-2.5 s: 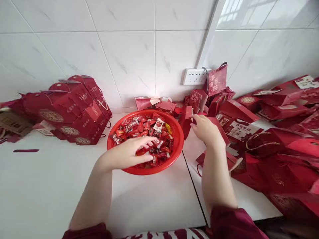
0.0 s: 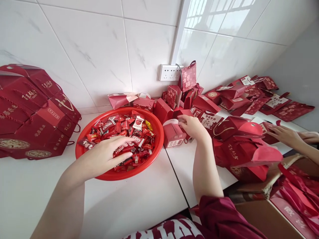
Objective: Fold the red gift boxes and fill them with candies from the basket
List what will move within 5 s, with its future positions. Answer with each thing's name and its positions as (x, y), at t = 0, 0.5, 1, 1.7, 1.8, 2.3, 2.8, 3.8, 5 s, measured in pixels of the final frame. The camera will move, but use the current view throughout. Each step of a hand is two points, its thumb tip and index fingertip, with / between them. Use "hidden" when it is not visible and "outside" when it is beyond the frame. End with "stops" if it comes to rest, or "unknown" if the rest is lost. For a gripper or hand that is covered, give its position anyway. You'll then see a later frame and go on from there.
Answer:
red hexagonal gift box with gold cord: (239, 127) (239, 127) (235, 131) (190, 108) hidden (110, 139) (120, 140) (109, 137) (112, 133)
left hand: (133, 153)/(135, 141) (132, 152)/(134, 141) (131, 154)/(134, 142) (123, 148)/(126, 136) (123, 145)/(123, 127) (118, 150)/(119, 120) (124, 152)/(123, 122) (118, 148)/(104, 115) (112, 134)/(96, 145)
right hand: (181, 123)/(176, 120) (202, 126)/(199, 125) (240, 115)/(243, 119) (219, 104)/(213, 94) (193, 107)/(184, 99) (138, 119)/(134, 117) (135, 125)/(126, 127) (136, 126)/(149, 135) (136, 125)/(151, 135)

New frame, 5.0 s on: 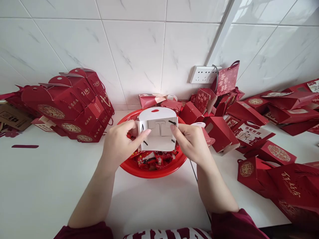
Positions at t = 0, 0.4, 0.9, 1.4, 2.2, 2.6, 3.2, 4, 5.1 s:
red hexagonal gift box with gold cord: (158, 131) (148, 128) (150, 128) (154, 123) (117, 111) (123, 116) (146, 136) (137, 132) (160, 152)
white snack packet with red picture: (165, 124) (165, 124) (165, 124) (165, 124) (165, 124) (165, 124) hidden hidden (174, 127)
left hand: (146, 131)/(132, 139) (132, 127)/(128, 136) (131, 131)/(125, 141) (152, 152)/(146, 112) (118, 116)/(92, 95) (121, 118)/(100, 99) (135, 151)/(142, 121) (129, 147)/(131, 117) (147, 160)/(158, 132)
right hand: (171, 126)/(186, 138) (155, 145)/(152, 150) (153, 143)/(148, 144) (161, 141)/(153, 144) (175, 123)/(172, 124) (176, 125)/(168, 123) (169, 132)/(162, 126) (173, 139)/(168, 139) (178, 130)/(175, 130)

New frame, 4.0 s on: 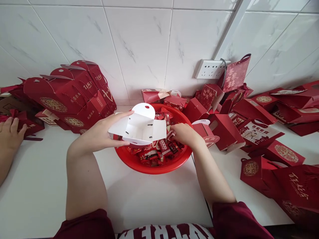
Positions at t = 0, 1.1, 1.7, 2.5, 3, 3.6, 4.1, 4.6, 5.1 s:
red hexagonal gift box with gold cord: (140, 127) (162, 148) (161, 141) (157, 146) (138, 129) (112, 105) (110, 103) (109, 104) (145, 125)
white snack packet with red picture: hidden (179, 123) hidden hidden (140, 140) hidden hidden hidden (141, 136)
red and white candy packet: hidden hidden hidden hidden hidden hidden hidden (156, 130) (183, 125)
left hand: (131, 142)/(134, 112) (150, 156)/(162, 128) (152, 154)/(163, 124) (149, 164)/(163, 138) (132, 144)/(135, 115) (116, 127)/(95, 87) (118, 122)/(92, 86) (117, 124)/(90, 87) (141, 142)/(136, 105)
right hand: (176, 136)/(171, 136) (184, 126)/(181, 126) (158, 151)/(159, 153) unknown

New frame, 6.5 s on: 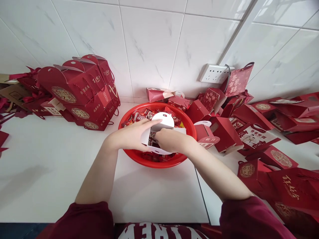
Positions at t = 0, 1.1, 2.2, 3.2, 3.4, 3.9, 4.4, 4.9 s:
red hexagonal gift box with gold cord: (159, 135) (142, 114) (155, 134) (153, 140) (152, 140) (154, 140) (157, 116) (164, 119)
red and white candy packet: hidden (137, 113) (148, 135) hidden hidden hidden hidden hidden
dark red candy packet with patterned edge: hidden hidden (215, 153) (147, 141) (145, 143) (146, 141) hidden hidden
left hand: (156, 152)/(163, 120) (136, 130)/(138, 103) (140, 148)/(155, 123) (145, 153)/(159, 126) (142, 152)/(157, 127) (147, 153)/(160, 126) (151, 129)/(150, 106) (157, 114)/(142, 93)

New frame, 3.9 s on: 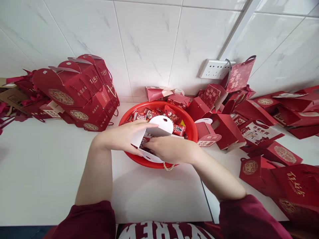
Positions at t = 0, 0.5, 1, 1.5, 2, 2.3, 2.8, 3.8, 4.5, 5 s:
red hexagonal gift box with gold cord: (155, 140) (157, 116) (163, 119) (168, 124) (159, 123) (159, 123) (159, 126) (159, 122) (80, 150) (86, 142)
left hand: (147, 154)/(160, 126) (151, 129)/(150, 106) (156, 114)/(141, 92) (161, 123)/(158, 110) (157, 123)/(150, 121) (157, 130)/(149, 103) (157, 126)/(161, 115) (161, 135)/(159, 109) (82, 153)/(74, 139) (84, 144)/(82, 133)
right hand: (159, 153)/(150, 154) (187, 117)/(181, 107) (173, 119)/(172, 104) (175, 116)/(176, 113) (166, 119)/(168, 121) (165, 124)/(168, 102) (166, 125)/(164, 124) (159, 137)/(158, 114) (223, 126)/(220, 114) (218, 126)/(224, 102)

